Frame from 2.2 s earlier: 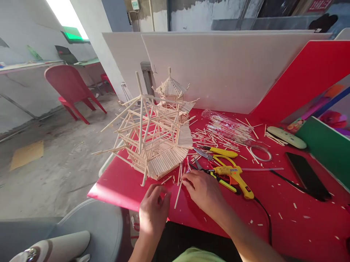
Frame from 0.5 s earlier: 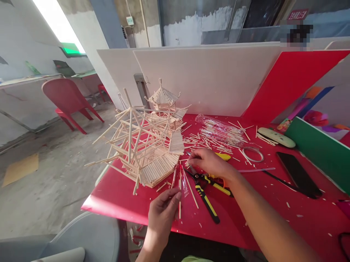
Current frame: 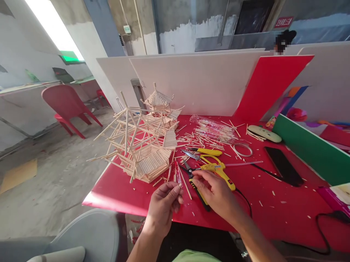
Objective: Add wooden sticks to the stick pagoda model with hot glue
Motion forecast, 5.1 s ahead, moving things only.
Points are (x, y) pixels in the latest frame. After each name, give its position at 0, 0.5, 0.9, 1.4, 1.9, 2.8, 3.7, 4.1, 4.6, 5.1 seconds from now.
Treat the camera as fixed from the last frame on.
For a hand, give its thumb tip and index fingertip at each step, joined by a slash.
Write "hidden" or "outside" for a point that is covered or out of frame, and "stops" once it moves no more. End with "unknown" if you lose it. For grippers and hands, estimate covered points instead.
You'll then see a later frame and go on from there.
yellow hot glue gun: (219, 171) (219, 171) (217, 170) (216, 167) (216, 164) (220, 168) stops
scissors with red and yellow handles: (200, 158) (200, 158) (200, 158) (200, 158) (200, 158) (198, 147) (240, 186) (216, 184) (191, 205) (189, 205)
short wooden stick piece: (181, 185) (173, 185) (179, 181) (178, 179) (185, 181) (181, 187) (183, 175) (179, 181) (170, 187) (169, 189)
left hand: (182, 187)/(179, 187) (174, 187)/(173, 186) (180, 184)/(178, 183) (181, 182)/(179, 182) (186, 183)/(184, 185) (185, 190)/(185, 191) (184, 175)/(184, 178) (180, 184)/(179, 184) (173, 190)/(175, 191) (172, 191)/(175, 192)
right hand: (194, 181)/(193, 176) (208, 185)/(209, 181) (203, 158)/(205, 154) (201, 153)/(203, 149) (221, 171)/(217, 152) (201, 152)/(202, 146) (240, 190)/(243, 188) (211, 192)/(215, 181) (195, 215)/(197, 208) (190, 220)/(195, 214)

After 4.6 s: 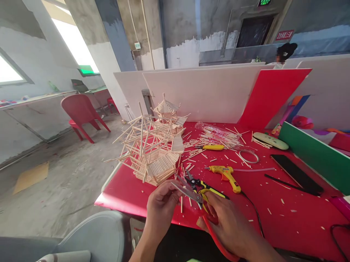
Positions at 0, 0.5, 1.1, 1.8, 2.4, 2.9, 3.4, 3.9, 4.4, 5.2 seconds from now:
scissors with red and yellow handles: (201, 200) (199, 202) (195, 208) (197, 210) (202, 202) (215, 195) (199, 186) stops
short wooden stick piece: (180, 187) (179, 189) (173, 193) (176, 195) (173, 190) (174, 188) (164, 190) (162, 197) (162, 193) (147, 177)
left hand: (183, 190)/(185, 191) (181, 191)/(184, 191) (177, 197)/(184, 200) (178, 198)/(181, 208) (174, 193)/(173, 194) (176, 192)/(173, 192) (166, 189)/(165, 193) (163, 195)/(162, 195) (160, 194)/(162, 194) (145, 180)/(146, 182)
right hand: (203, 217)/(205, 210) (199, 220)/(203, 215) (202, 223)/(198, 217) (201, 224)/(198, 221) (203, 214)/(204, 213) (211, 203)/(223, 207) (195, 199)/(189, 183) (189, 216)/(193, 214) (168, 197)/(162, 195) (150, 178)/(148, 177)

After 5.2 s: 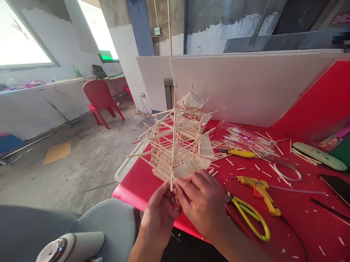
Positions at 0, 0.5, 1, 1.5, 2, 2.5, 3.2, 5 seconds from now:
short wooden stick piece: (173, 180) (174, 179) (173, 180) (173, 177) (173, 177) (173, 178) (173, 177) (172, 171)
left hand: (169, 183)/(171, 185) (172, 176)/(174, 184) (162, 179)/(162, 178) (170, 175)/(174, 176) (168, 177)/(175, 176) (164, 183)/(177, 175) (160, 186)/(176, 175) (165, 178)/(174, 177)

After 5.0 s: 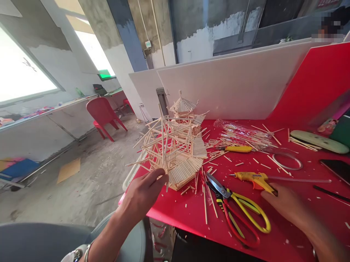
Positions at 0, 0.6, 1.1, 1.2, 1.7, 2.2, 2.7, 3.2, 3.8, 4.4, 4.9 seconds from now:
yellow hot glue gun: hidden (233, 170) (210, 177) (205, 177) (181, 178) (181, 175) (199, 177) (194, 173) (192, 174) (194, 176) (227, 175)
left hand: (161, 181)/(169, 179) (163, 182)/(171, 183) (161, 183)/(171, 179) (160, 184)/(171, 178) (159, 185)/(163, 191) (159, 182)/(165, 184) (156, 175)/(157, 174) (160, 175)/(163, 175) (161, 177)/(162, 175) (162, 178)/(164, 177) (161, 178)/(163, 178)

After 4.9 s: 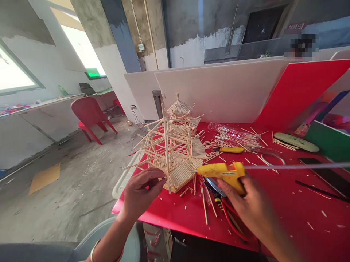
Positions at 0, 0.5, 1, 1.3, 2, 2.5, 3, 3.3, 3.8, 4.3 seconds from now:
yellow hot glue gun: (226, 173) (259, 189) stops
left hand: (163, 179)/(166, 179) (166, 184)/(173, 179) (163, 189)/(163, 182) (158, 185)/(162, 189) (163, 188)/(172, 181) (162, 191)/(172, 180) (161, 190)/(173, 179) (161, 190)/(172, 178) (155, 189)/(163, 178) (176, 210)/(173, 229)
right hand: (222, 180)/(226, 178) (243, 186)/(239, 182) (182, 187)/(177, 185) (178, 187)/(172, 184) (178, 188)/(171, 183) (177, 188)/(170, 183) (177, 188)/(173, 184) (177, 188)/(173, 184) (196, 189)/(191, 183) (272, 207)/(269, 196)

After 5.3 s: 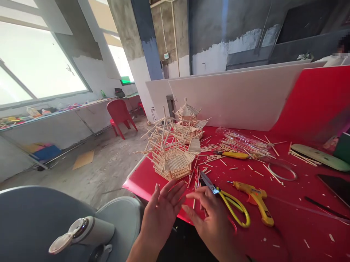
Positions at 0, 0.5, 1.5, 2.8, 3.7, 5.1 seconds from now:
yellow hot glue gun: (256, 195) (256, 195) (254, 194) (190, 155) (206, 136) (259, 164)
left hand: (160, 184)/(176, 181) (161, 186)/(181, 183) (164, 188)/(164, 189) (167, 174)/(172, 173) (168, 167)/(171, 171) (170, 179)/(173, 183)
right hand: (185, 204)/(186, 196) (180, 200)/(181, 210) (258, 205)/(261, 204) (184, 161)/(197, 160) (198, 144)/(211, 136) (247, 172)/(262, 175)

